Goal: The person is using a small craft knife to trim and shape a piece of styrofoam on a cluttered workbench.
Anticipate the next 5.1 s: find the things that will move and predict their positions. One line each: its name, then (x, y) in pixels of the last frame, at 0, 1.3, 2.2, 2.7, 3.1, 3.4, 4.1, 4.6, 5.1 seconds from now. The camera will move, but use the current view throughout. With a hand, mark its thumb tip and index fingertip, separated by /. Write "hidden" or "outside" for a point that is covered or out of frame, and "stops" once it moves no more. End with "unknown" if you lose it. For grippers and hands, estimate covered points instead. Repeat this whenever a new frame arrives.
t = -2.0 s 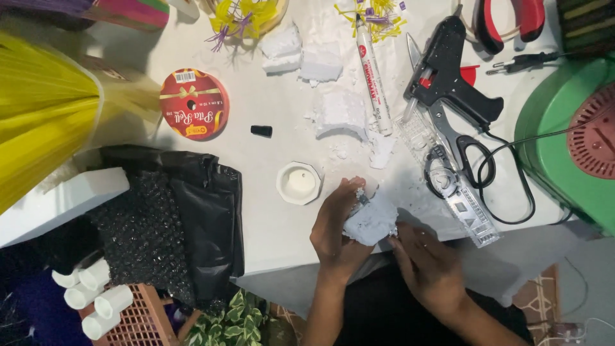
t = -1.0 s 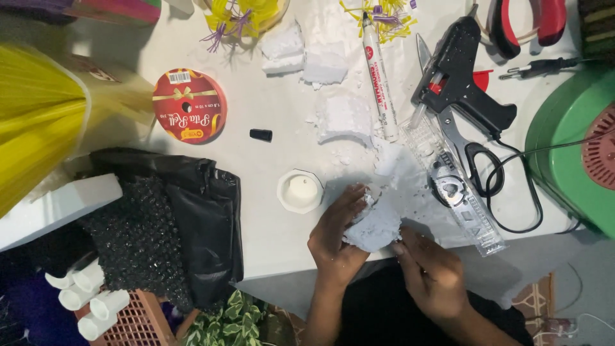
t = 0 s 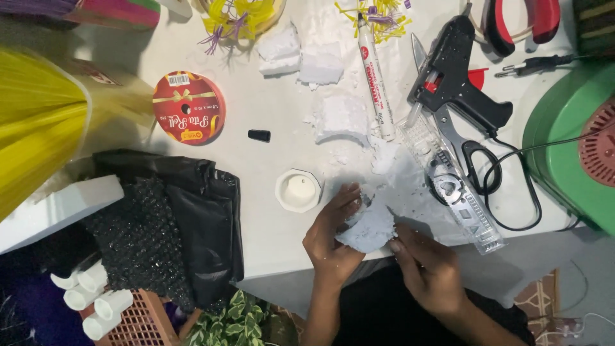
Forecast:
white styrofoam cylinder: (367, 227) (365, 227) (365, 219) (363, 218) (349, 213) (362, 221) (293, 199) (291, 203) (291, 204)
craft knife with cream handle: (395, 235) (394, 235) (410, 215) (468, 197) (377, 193) (337, 297) stops
flat styrofoam slice: hidden hidden (398, 266) (403, 235) stops
left hand: (374, 223)/(357, 205) (369, 231)/(352, 210) (355, 225)/(349, 215) (374, 215)/(356, 214) (349, 218)/(327, 229) (363, 229)/(351, 240) (324, 206)/(264, 184) (313, 203)/(262, 180) (300, 228)/(274, 206)
right hand: (395, 245)/(392, 230) (396, 246)/(394, 238) (415, 235)/(410, 226) (453, 211)/(461, 195) (399, 193)/(399, 160) (401, 195)/(386, 171) (316, 222)/(281, 178) (314, 221)/(270, 193) (309, 209)/(272, 190)

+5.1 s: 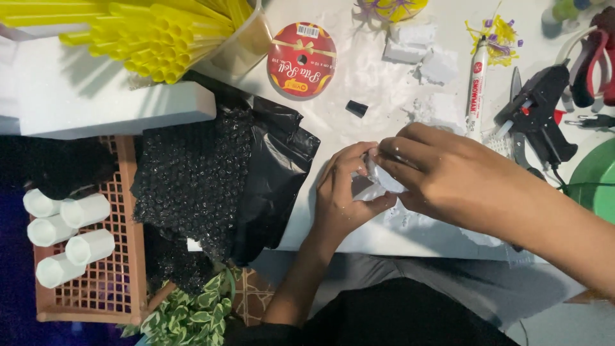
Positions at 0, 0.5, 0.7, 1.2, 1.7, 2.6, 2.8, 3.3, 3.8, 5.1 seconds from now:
white styrofoam cylinder: (386, 173) (387, 179) (384, 181) (385, 181) (431, 155) (395, 173) (394, 174) (399, 175) (398, 174) (396, 169)
left hand: (398, 194)/(365, 172) (399, 196)/(372, 165) (401, 190)/(369, 167) (400, 190)/(372, 165) (410, 190)/(368, 161) (396, 186)/(366, 169) (401, 183)/(365, 167) (403, 183)/(365, 167) (397, 180)/(366, 176) (391, 183)/(365, 166)
right hand: (399, 182)/(376, 153) (403, 179)/(382, 162) (397, 175)/(389, 165) (396, 175)/(382, 166) (450, 184)/(417, 133) (417, 195)/(373, 155) (418, 197)/(370, 157) (414, 196)/(370, 161) (413, 194)/(372, 160) (402, 199)/(386, 143)

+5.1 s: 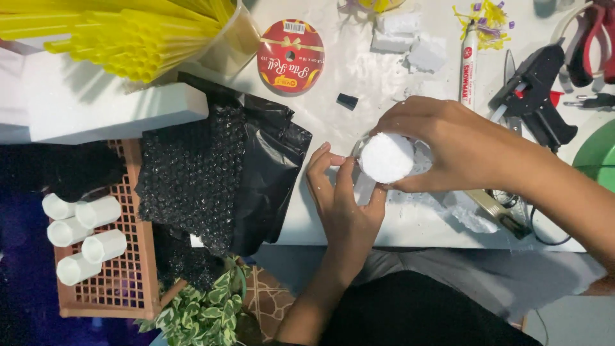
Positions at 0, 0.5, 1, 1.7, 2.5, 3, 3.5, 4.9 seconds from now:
white styrofoam cylinder: (386, 159) (387, 158) (384, 157) (382, 158) (400, 145) (439, 174) (476, 161) (497, 159)
left hand: (382, 174)/(354, 157) (383, 168)/(356, 157) (383, 167)/(356, 159) (396, 178)/(355, 160) (389, 185)/(357, 146) (428, 193)/(406, 153) (459, 196)/(450, 146) (454, 194)/(456, 139)
right hand: (394, 189)/(376, 133) (394, 188)/(376, 133) (396, 186)/(371, 133) (394, 185)/(379, 139) (415, 170)/(396, 104) (474, 216)/(456, 129) (492, 179)/(498, 133) (474, 179)/(534, 127)

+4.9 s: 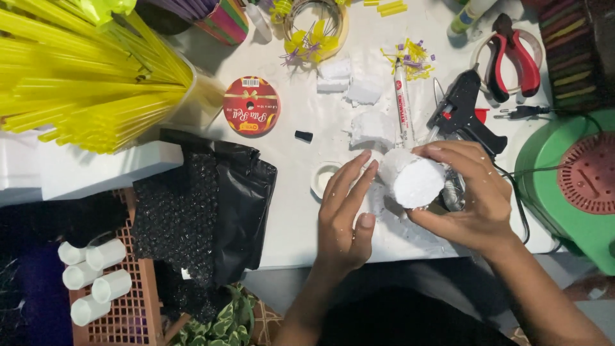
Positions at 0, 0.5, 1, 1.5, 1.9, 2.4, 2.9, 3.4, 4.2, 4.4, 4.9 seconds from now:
white styrofoam cylinder: (413, 180) (410, 180) (403, 182) (404, 170) (473, 131) (441, 158) (404, 183) (398, 178) (368, 171) (367, 174) (364, 174)
left hand: (368, 214)/(376, 165) (369, 230)/(371, 172) (369, 185)/(352, 161) (399, 205)/(360, 160) (337, 176)/(321, 148) (391, 164)/(399, 144) (420, 206)/(401, 152) (418, 214)/(392, 151) (379, 191)/(362, 145) (375, 194)/(364, 147) (375, 207)/(361, 146)
right hand: (402, 198)/(433, 150) (405, 198)/(416, 156) (397, 198)/(414, 159) (400, 181)/(421, 148) (450, 137)/(495, 101) (427, 178)/(463, 127) (406, 208)/(413, 157) (411, 198)/(406, 186) (397, 200)/(399, 176) (406, 195)/(395, 171) (416, 179)/(410, 204)

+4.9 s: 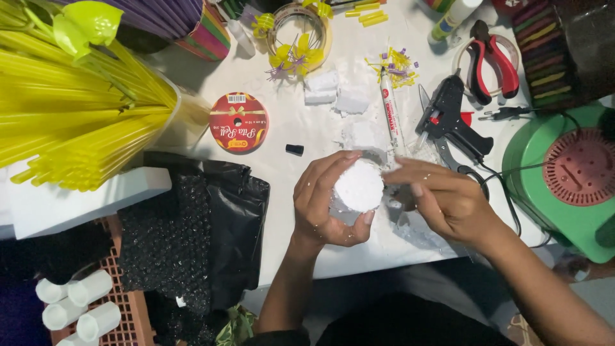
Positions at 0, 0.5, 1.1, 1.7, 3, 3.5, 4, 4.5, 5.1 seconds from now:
white styrofoam cylinder: (358, 186) (346, 181) (317, 180) (300, 181) (308, 177) stops
flat styrofoam slice: (415, 231) (415, 231) (441, 205) (347, 35) stops
small styrofoam scrap: hidden (396, 174) (396, 174) (396, 174) (392, 177) (398, 177) (378, 46) stops
left hand: (372, 219)/(353, 158) (358, 198)/(336, 155) (334, 201)/(301, 157) (319, 201)/(283, 160) (327, 196)/(291, 157) stops
right hand: (410, 187)/(405, 211) (417, 244)/(419, 197) (449, 213)/(451, 183) (367, 97)/(367, 69) (407, 180)/(383, 167) (404, 188)/(387, 170) (387, 99)/(369, 70) (387, 123)/(375, 98) (355, 76)/(354, 63)

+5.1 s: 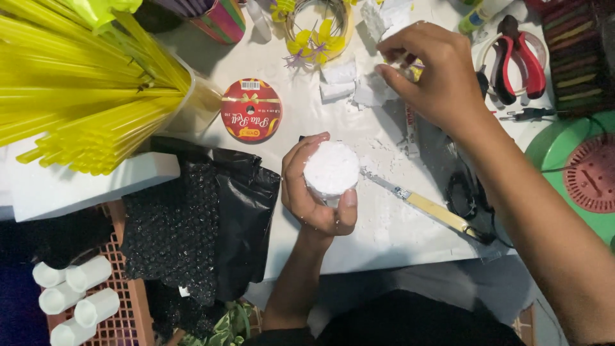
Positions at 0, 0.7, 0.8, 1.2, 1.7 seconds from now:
white styrofoam cylinder: (332, 169) (330, 167) (330, 166) (386, 175) (415, 210)
craft knife with cream handle: (423, 204) (399, 191) (399, 193) (466, 190) (465, 222)
left hand: (349, 191)/(316, 145) (351, 195)/(316, 145) (351, 194)/(316, 144) (404, 194)/(365, 153) (406, 222)/(414, 192)
right hand: (380, 66)/(381, 53) (403, 203)/(407, 190) (410, 199)/(410, 191) (457, 197)/(463, 183) (465, 232)/(441, 235)

